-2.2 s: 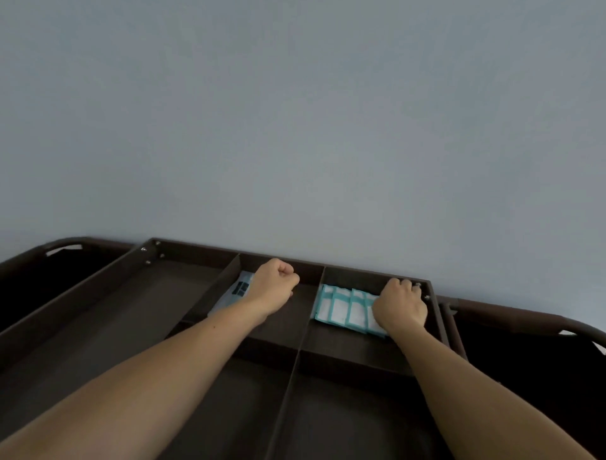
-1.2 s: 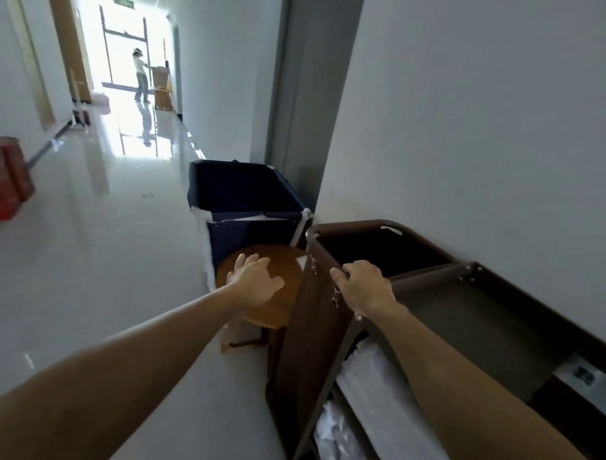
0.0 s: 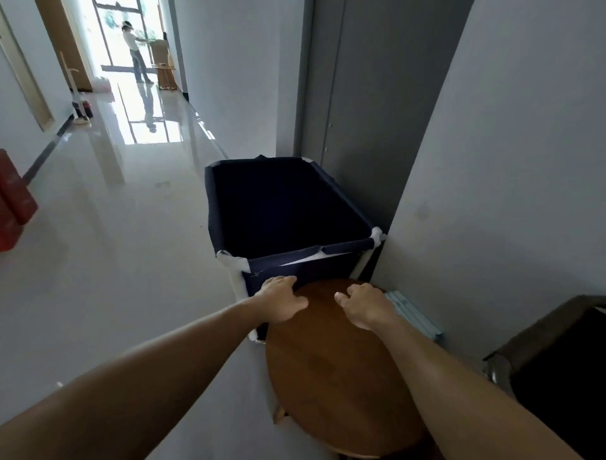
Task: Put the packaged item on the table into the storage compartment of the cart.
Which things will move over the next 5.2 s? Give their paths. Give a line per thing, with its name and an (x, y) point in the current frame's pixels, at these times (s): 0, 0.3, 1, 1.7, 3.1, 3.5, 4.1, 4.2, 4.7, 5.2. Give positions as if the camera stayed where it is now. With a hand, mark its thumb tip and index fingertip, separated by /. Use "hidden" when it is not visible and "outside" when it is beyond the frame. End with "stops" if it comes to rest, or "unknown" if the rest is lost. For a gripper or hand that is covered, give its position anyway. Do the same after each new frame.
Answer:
flat white packet with teal border: hidden (390, 312) (390, 312) (387, 323) (399, 283) (426, 256) (589, 335) outside hidden hidden
flat white packet with teal border: hidden (399, 308) (399, 308) (395, 320) (402, 286) (442, 252) outside outside hidden hidden
left hand: (306, 299)/(292, 276) (340, 275)/(335, 258) (387, 297)/(384, 292) (381, 316)/(393, 310) (391, 279)/(395, 279) (419, 260)/(426, 264) (586, 347)/(575, 348) outside unknown
right hand: (337, 290)/(350, 294) (363, 289)/(378, 296) (398, 320)/(404, 331) (389, 337)/(401, 334) (405, 302)/(410, 295) (448, 266)/(457, 269) outside outside unknown

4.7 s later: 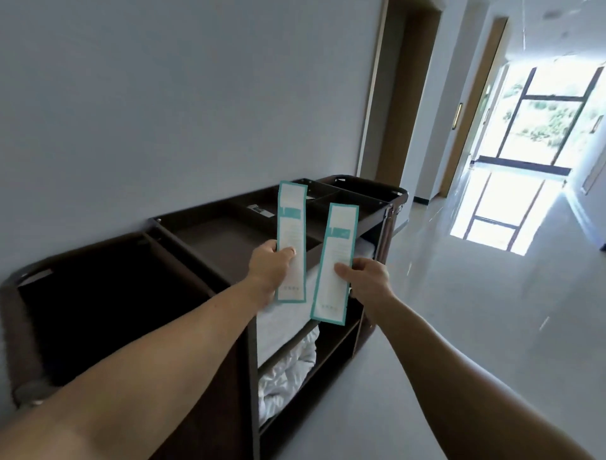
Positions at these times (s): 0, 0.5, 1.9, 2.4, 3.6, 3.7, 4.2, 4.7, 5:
flat white packet with teal border: (292, 243) (295, 192) (286, 204) (298, 208) (311, 231) (310, 232) (311, 227) (311, 227) hidden
flat white packet with teal border: (334, 264) (334, 203) (306, 233) (319, 224) (319, 224) (319, 224) (319, 224) (319, 224) hidden
left hand: (289, 249)/(292, 251) (293, 197)/(294, 197) (281, 208)/(281, 207) (290, 212)/(292, 212) (284, 215)/(286, 215) (286, 214)/(287, 214) (286, 217)/(277, 218) (225, 267)/(189, 261) (67, 437)/outside
right hand: (335, 266)/(337, 266) (334, 210)/(338, 209) (298, 246)/(303, 246) (295, 206)/(297, 216) (308, 240)/(316, 233) (309, 242)/(317, 236) (301, 230)/(307, 226) (251, 248)/(238, 234) (131, 357)/(113, 331)

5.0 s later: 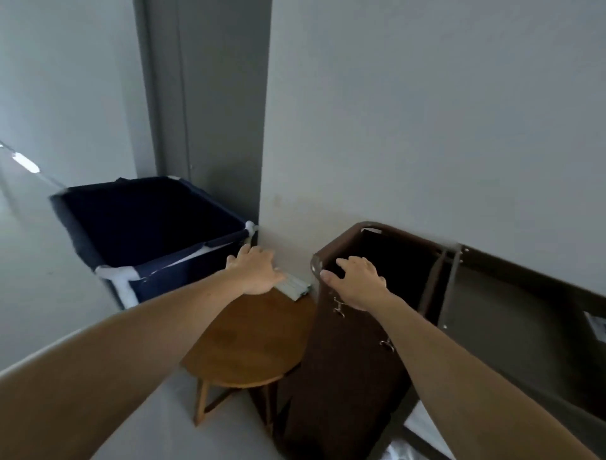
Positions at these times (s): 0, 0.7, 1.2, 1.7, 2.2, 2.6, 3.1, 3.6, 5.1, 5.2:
puffy white packet with teal border: (274, 281) (274, 281) (274, 281) (274, 281) (272, 287) (263, 283) (255, 287) (254, 263) outside outside
puffy white packet with teal border: hidden hidden (279, 277) (279, 277) (279, 277) (279, 277) (274, 288) (268, 256) outside outside
left hand: (284, 269)/(273, 253) (205, 250)/(198, 243) (229, 263)/(225, 263) (248, 277)/(249, 282) (262, 287)/(262, 286) (264, 280)/(266, 283) (255, 283)/(257, 283) (256, 260)/(257, 262) outside outside
right hand: (323, 270)/(337, 259) (222, 247)/(235, 243) (244, 262)/(257, 263) (269, 278)/(279, 281) (276, 289)/(283, 287) (264, 283)/(266, 283) (273, 294)/(281, 293) (264, 261)/(266, 260) outside outside

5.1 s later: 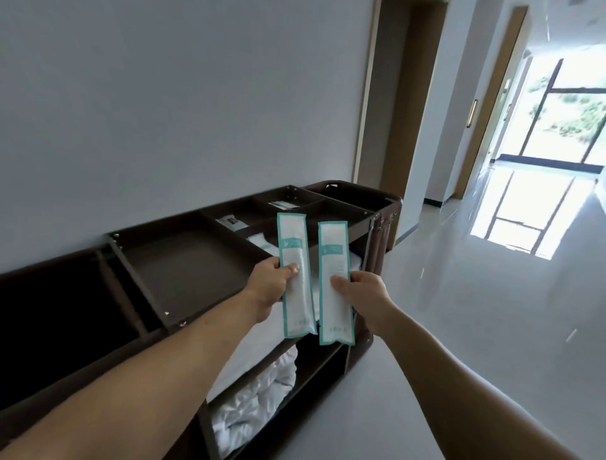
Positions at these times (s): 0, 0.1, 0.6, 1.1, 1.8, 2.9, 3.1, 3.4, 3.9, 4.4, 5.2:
puffy white packet with teal border: (296, 275) (306, 266) (305, 200) (300, 196) (305, 205) (332, 209) (327, 222) (326, 226) (333, 229) hidden hidden
puffy white packet with teal border: (335, 283) (343, 272) (340, 202) (326, 205) (320, 228) (324, 228) (324, 228) (324, 228) (324, 228) hidden hidden
left hand: (295, 267)/(298, 269) (305, 259)/(307, 259) (303, 197)/(304, 196) (294, 195)/(294, 195) (295, 202)/(295, 202) (305, 200)/(309, 201) (302, 201)/(305, 202) (299, 203)/(302, 204) (289, 216)/(284, 218) (146, 383)/(89, 407) unknown
right hand: (331, 279)/(331, 284) (339, 270)/(339, 273) (339, 202)/(340, 204) (319, 208)/(322, 210) (316, 238)/(321, 238) (323, 214)/(327, 211) (322, 229)/(324, 226) (322, 235)/(325, 233) (311, 220)/(305, 213) (196, 321)/(172, 303) outside

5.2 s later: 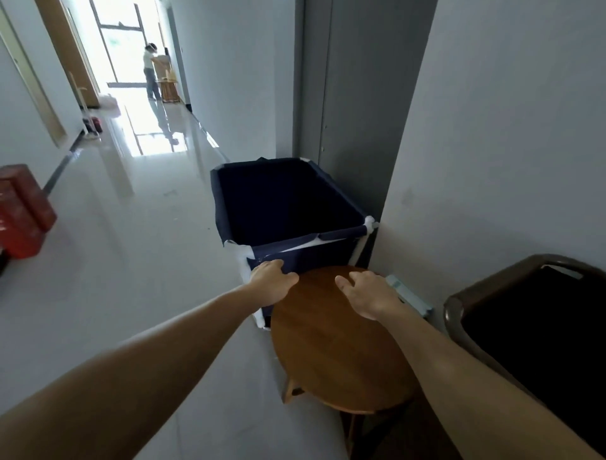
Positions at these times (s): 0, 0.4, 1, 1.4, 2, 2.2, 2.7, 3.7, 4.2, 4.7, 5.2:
puffy white packet with teal border: (409, 295) (409, 295) (409, 295) (409, 295) (395, 300) (391, 301) (376, 290) (362, 253) (382, 236) outside hidden
puffy white packet with teal border: hidden hidden hidden hidden hidden (394, 291) (388, 285) (384, 267) (399, 253) outside hidden
left hand: (294, 277)/(287, 280) (310, 251)/(303, 243) (362, 255)/(358, 255) (373, 279)/(371, 281) (376, 283)/(377, 284) (376, 285)/(378, 286) (378, 285)/(381, 285) (368, 250)/(369, 247) (380, 232)/(385, 229) outside unknown
right hand: (337, 275)/(351, 273) (337, 254)/(350, 256) (381, 269)/(392, 278) (394, 290)/(404, 293) (393, 298)/(402, 299) (393, 299)/(400, 300) (374, 290)/(383, 293) (378, 269)/(383, 273) (401, 255)/(410, 258) outside unknown

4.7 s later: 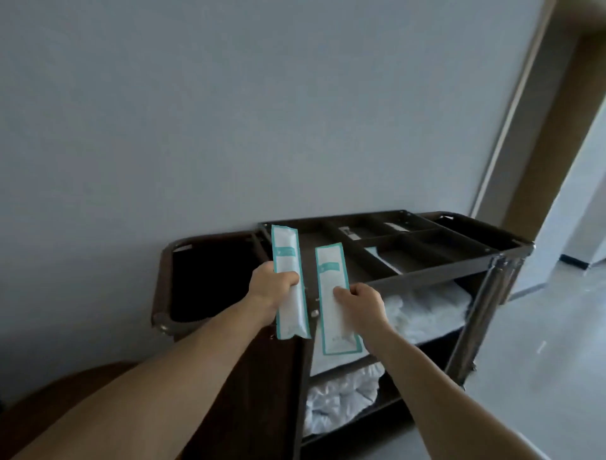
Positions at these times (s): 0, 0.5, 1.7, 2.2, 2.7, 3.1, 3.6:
puffy white packet with teal border: (290, 282) (425, 258) (427, 232) (428, 235) (457, 234) (450, 254) (448, 256)
puffy white packet with teal border: (337, 299) (475, 280) (446, 253) stops
left hand: (295, 279)/(293, 273) (433, 255)/(429, 251) (429, 228)/(428, 224) (432, 229)/(425, 228) (453, 227)/(452, 228) (444, 225)/(444, 226) (443, 226)/(443, 227)
right hand: (339, 289)/(341, 301) (471, 277)/(471, 278) (442, 256)/(444, 258) (442, 260)/(443, 258) (457, 232)/(458, 232) (455, 255)/(457, 257) (454, 258)/(453, 253)

